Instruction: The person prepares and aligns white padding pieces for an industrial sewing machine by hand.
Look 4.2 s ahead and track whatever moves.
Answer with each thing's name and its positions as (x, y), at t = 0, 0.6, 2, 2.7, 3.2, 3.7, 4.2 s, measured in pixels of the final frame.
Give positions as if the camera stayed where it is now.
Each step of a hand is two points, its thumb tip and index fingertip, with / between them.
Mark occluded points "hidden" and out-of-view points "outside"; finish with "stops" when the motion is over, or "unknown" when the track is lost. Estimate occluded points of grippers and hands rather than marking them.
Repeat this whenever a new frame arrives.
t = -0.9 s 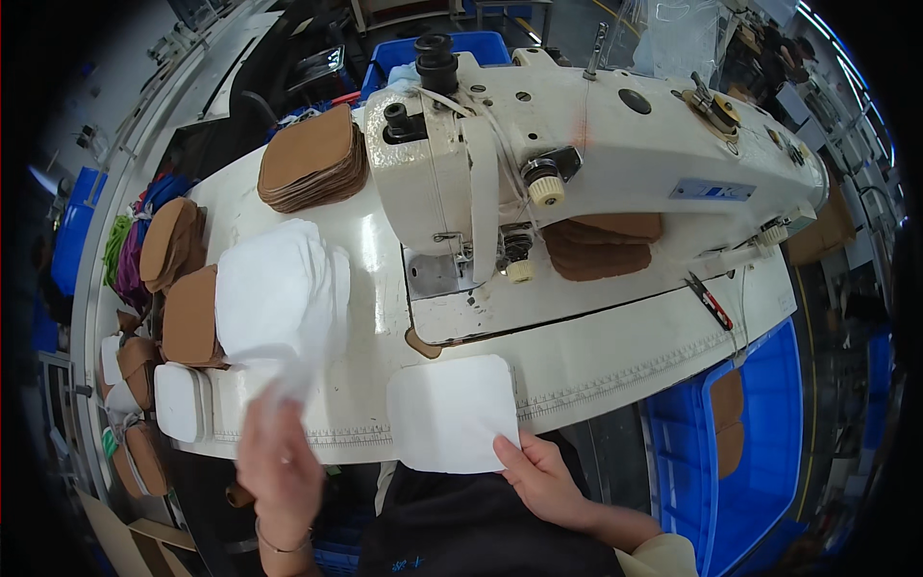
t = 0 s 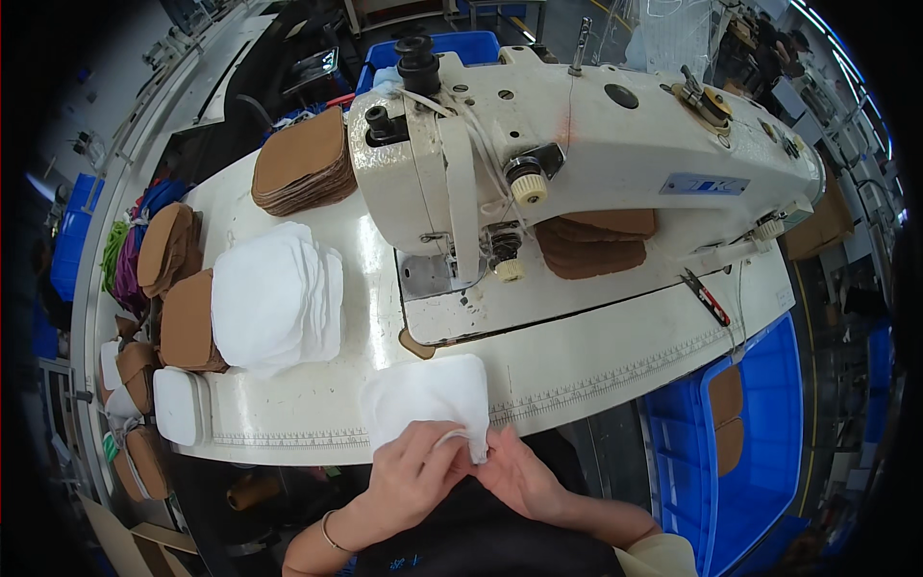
small bunch of white padding pieces: (430, 408) (435, 419) (454, 415) (428, 404) (427, 402) (427, 401) (443, 411)
thin white padding sheet: hidden (416, 410) (126, 269) (261, 297) (261, 297) (261, 297) hidden
left hand: (457, 449)/(457, 439) (436, 451)/(433, 439) (123, 291)/(82, 271) (458, 456)/(460, 432) (453, 450)/(462, 436) (468, 464)/(460, 428) (193, 375)/(185, 354)
right hand: (500, 426)/(449, 417) (478, 461)/(471, 448) (503, 451)/(511, 448) (482, 453)/(471, 443) (481, 456)/(472, 441) (485, 456)/(479, 443) (511, 442)/(503, 433)

